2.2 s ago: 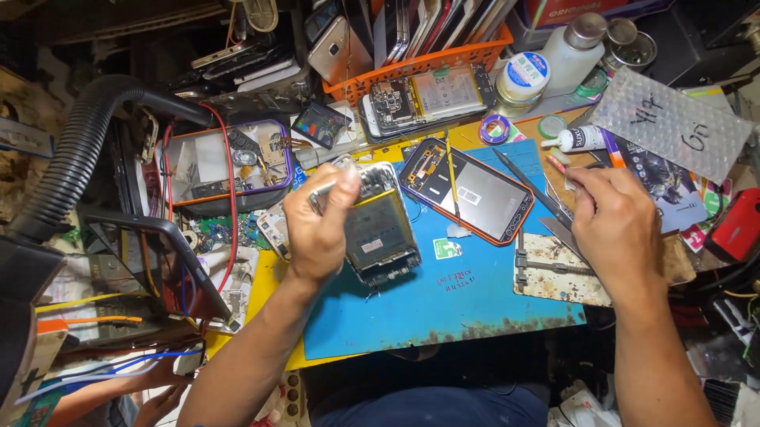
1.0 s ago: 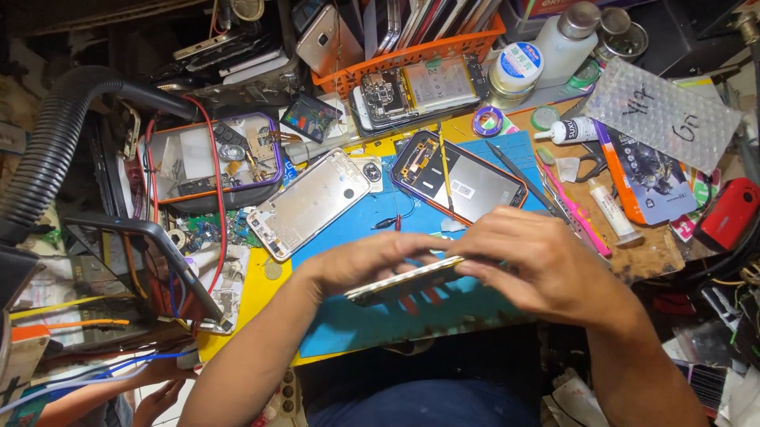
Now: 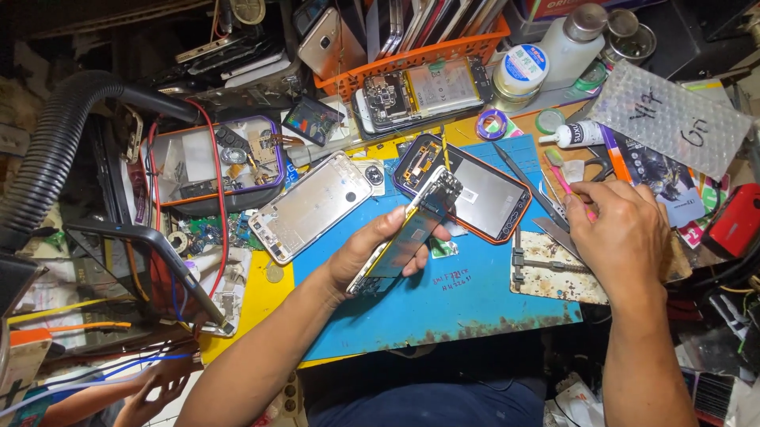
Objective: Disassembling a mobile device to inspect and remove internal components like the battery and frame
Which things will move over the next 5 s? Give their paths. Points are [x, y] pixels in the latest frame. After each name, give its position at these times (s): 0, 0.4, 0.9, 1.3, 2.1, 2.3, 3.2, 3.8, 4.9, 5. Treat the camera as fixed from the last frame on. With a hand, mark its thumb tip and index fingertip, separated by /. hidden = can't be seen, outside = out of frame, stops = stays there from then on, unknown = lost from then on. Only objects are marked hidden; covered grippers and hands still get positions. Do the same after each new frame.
opened phone body with exposed battery: [404, 235] [412, 236] [413, 240] [420, 249] [411, 247] [411, 245] [418, 252] [265, 164] [330, 195] [342, 203]
silver phone back cover: [311, 206] [311, 206] [311, 206] [311, 206] [311, 206] [311, 206] [311, 206] [339, 177] [448, 172] [450, 178]
left hand: [403, 210]/[446, 235] [395, 208]/[455, 218] [392, 210]/[457, 222] [407, 223]/[458, 233] [411, 228]/[452, 220] [410, 228]/[456, 224] [402, 234]/[450, 250] [213, 159]/[256, 116] [290, 194]/[360, 144] [301, 194]/[376, 161]
right hand: [573, 201]/[574, 190] [497, 213]/[500, 189] [452, 212]/[459, 180] [429, 218]/[434, 186] [427, 223]/[431, 216] [437, 220]/[440, 209] [431, 220]/[438, 186] [362, 204]/[355, 200] [507, 207]/[516, 201] [501, 210]/[506, 206]

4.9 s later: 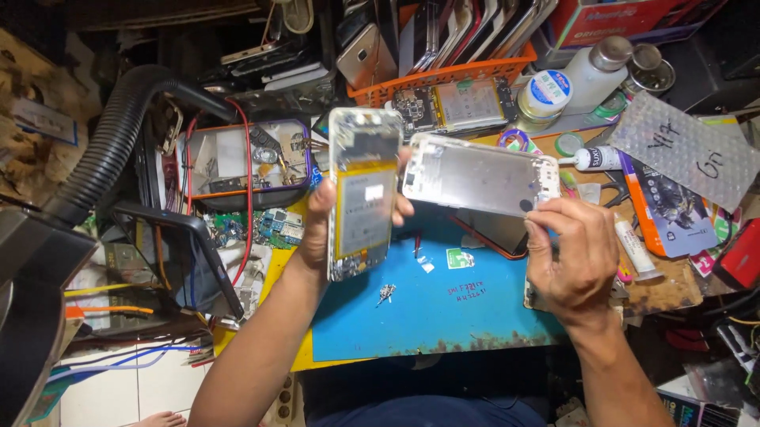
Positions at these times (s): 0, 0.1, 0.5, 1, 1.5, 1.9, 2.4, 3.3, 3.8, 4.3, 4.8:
opened phone body with exposed battery: [362, 193] [373, 202] [388, 217] [400, 241] [427, 216] [443, 238] [439, 230] [456, 237] [470, 248] [472, 256] [455, 241]
silver phone back cover: [481, 178] [482, 183] [505, 184] [512, 251] [455, 229] [453, 237] [476, 231] [463, 233] [480, 243] [483, 247] [456, 224]
left hand: [328, 188]/[392, 148] [338, 189]/[406, 165] [363, 215]/[421, 182] [381, 276]/[440, 211] [425, 268]/[433, 176] [436, 293]/[450, 191] [435, 296]/[452, 193] [451, 293]/[451, 198] [473, 288]/[451, 209] [443, 260]/[448, 215] [433, 253]/[429, 231]
right hand: [529, 217]/[538, 212] [524, 220]/[529, 216] [615, 210]/[611, 170] [561, 263]/[482, 244] [453, 305]/[472, 226] [442, 307]/[465, 231] [454, 304]/[482, 220] [440, 315]/[458, 235] [459, 275]/[485, 229] [482, 273]/[478, 237] [426, 278]/[498, 209]

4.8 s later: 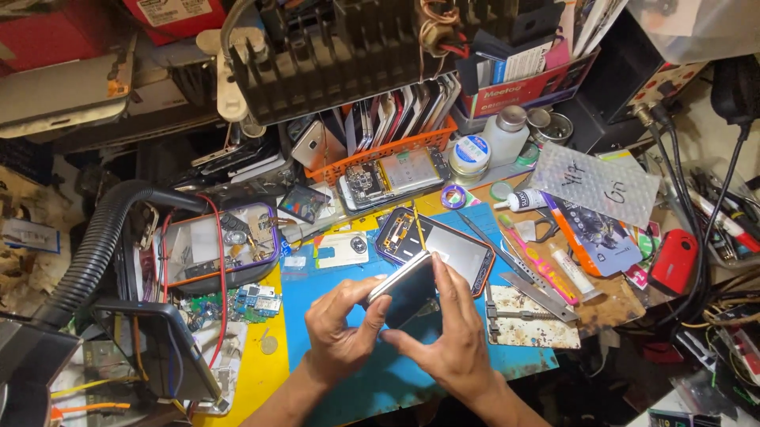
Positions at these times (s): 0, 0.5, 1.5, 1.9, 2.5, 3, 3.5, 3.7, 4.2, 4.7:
opened phone body with exposed battery: [406, 291] [422, 286] [426, 299] [431, 296] [439, 301] [441, 297] [434, 297] [427, 297] [412, 279] [381, 277]
silver phone back cover: [398, 276] [418, 283] [423, 297] [422, 286] [438, 282] [439, 283] [435, 285] [430, 287] [403, 243] [385, 273]
left hand: [387, 304]/[381, 285] [418, 342]/[439, 248] [414, 356]/[438, 256] [422, 342]/[437, 254] [425, 299]/[437, 284] [426, 294]/[435, 265] [413, 296]/[423, 286] [417, 298]/[422, 287] [378, 258]/[387, 260] [365, 260]/[341, 223]
right hand: [389, 328]/[438, 257] [406, 335]/[435, 258] [424, 341]/[449, 267] [417, 333]/[458, 265] [444, 306]/[459, 257] [460, 284]/[460, 272] [454, 291]/[459, 263] [443, 294]/[446, 276] [427, 303]/[427, 286] [399, 311]/[403, 278]

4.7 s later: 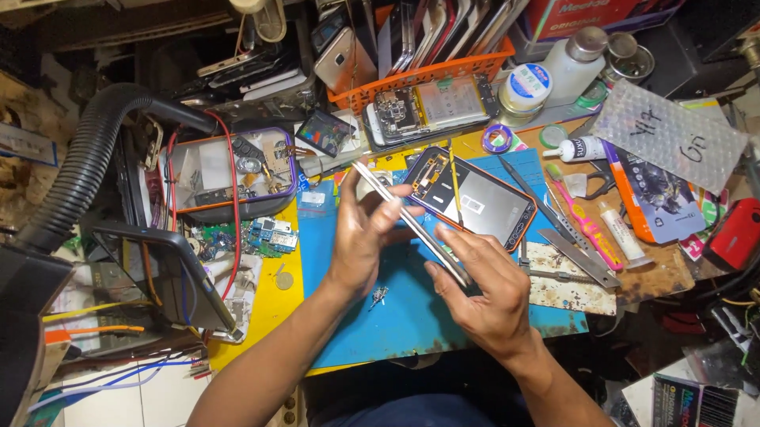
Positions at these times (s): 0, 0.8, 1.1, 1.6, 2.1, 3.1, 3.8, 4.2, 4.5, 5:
opened phone body with exposed battery: [412, 225] [394, 223] [368, 208] [304, 187] [314, 188] [320, 196] [373, 210] [366, 202] [365, 204] [404, 196]
silver phone back cover: [417, 222] [401, 217] [375, 204] [307, 175] [321, 177] [329, 186] [477, 159] [464, 195] [466, 198] [474, 191]
small clump of screws: [379, 297] [379, 297] [379, 297] [364, 287] hidden hidden hidden hidden hidden hidden
left hand: [396, 205]/[368, 160] [386, 211]/[368, 150] [361, 199]/[332, 137] [254, 181]/[261, 132] [285, 177]/[272, 128] [297, 188]/[274, 122] [350, 210]/[362, 143] [338, 193]/[367, 149] [327, 191]/[373, 150] [389, 203]/[413, 230]
right hand: [429, 265]/[439, 229] [436, 288]/[424, 232] [415, 283]/[408, 220] [373, 292]/[367, 278] [430, 196]/[416, 188] [401, 169]/[387, 157] [499, 240]/[481, 192] [471, 254]/[489, 214] [466, 251]/[485, 216] [441, 238]/[438, 230]

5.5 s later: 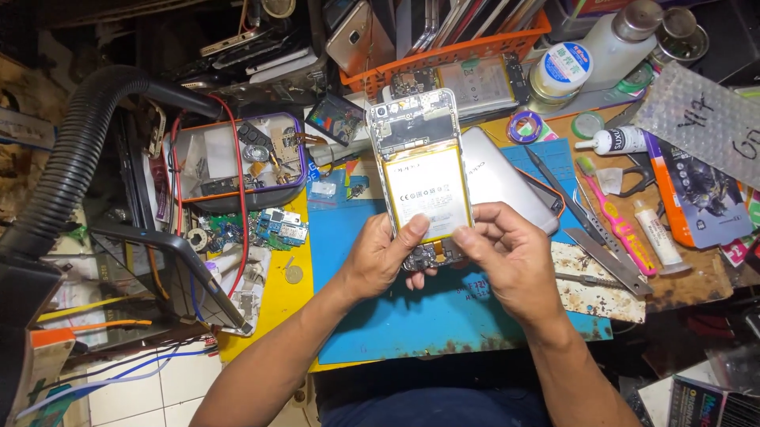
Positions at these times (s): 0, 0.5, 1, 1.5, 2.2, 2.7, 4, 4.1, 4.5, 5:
opened phone body with exposed battery: [423, 180] [405, 205] [379, 207] [376, 204] [343, 181] [312, 165] [302, 176] [298, 176] [361, 196] [409, 301]
silver phone back cover: [505, 181] [505, 181] [505, 181] [505, 181] [487, 187] [539, 177] [486, 200] stops
left hand: [425, 216]/[431, 250] [382, 198]/[435, 178] [361, 182]/[412, 162] [356, 180]/[403, 160] [318, 178]/[367, 134] [265, 170]/[360, 139] [264, 192]/[359, 148] [261, 194]/[358, 147] [314, 173]/[400, 165] [421, 316]/[406, 300]
right hand: [459, 231]/[457, 220] [448, 237]/[440, 229] [408, 264]/[396, 257] [414, 261]/[410, 269] [453, 248]/[460, 222] [535, 227]/[565, 189] [604, 204]/[598, 206] [593, 197]/[598, 208] [597, 191]/[600, 189] [651, 166]/[645, 166]

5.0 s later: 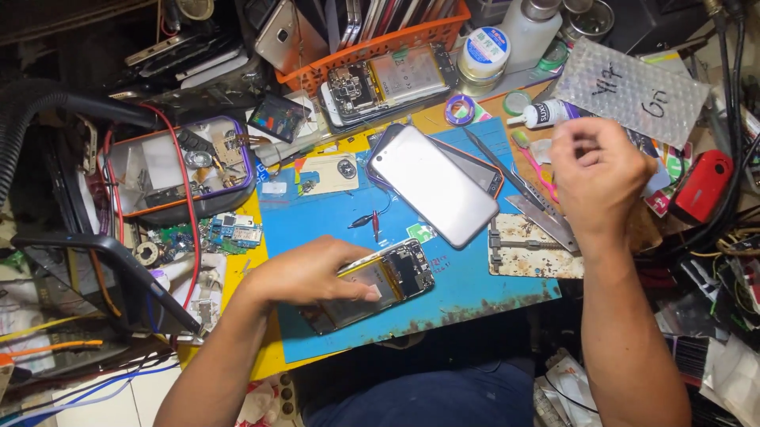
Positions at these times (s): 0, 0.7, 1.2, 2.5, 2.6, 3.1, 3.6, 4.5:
small round black and silver component: [347, 167] [347, 167] [349, 171] [343, 187] [341, 187] [340, 185] [340, 185] [346, 192]
left hand: [378, 297]/[364, 285] [396, 311]/[387, 246] [331, 213]/[346, 199] [317, 189]/[329, 169] [317, 189]/[329, 168] [323, 192]/[326, 172] [318, 191]/[321, 170] [322, 194]/[325, 175]
right hand: [569, 132]/[564, 133] [389, 176]/[373, 170] [347, 179]/[350, 163] [350, 194]/[346, 178] [347, 193]/[345, 177] [341, 190]/[340, 178] [343, 190]/[337, 186] [355, 189]/[349, 183]

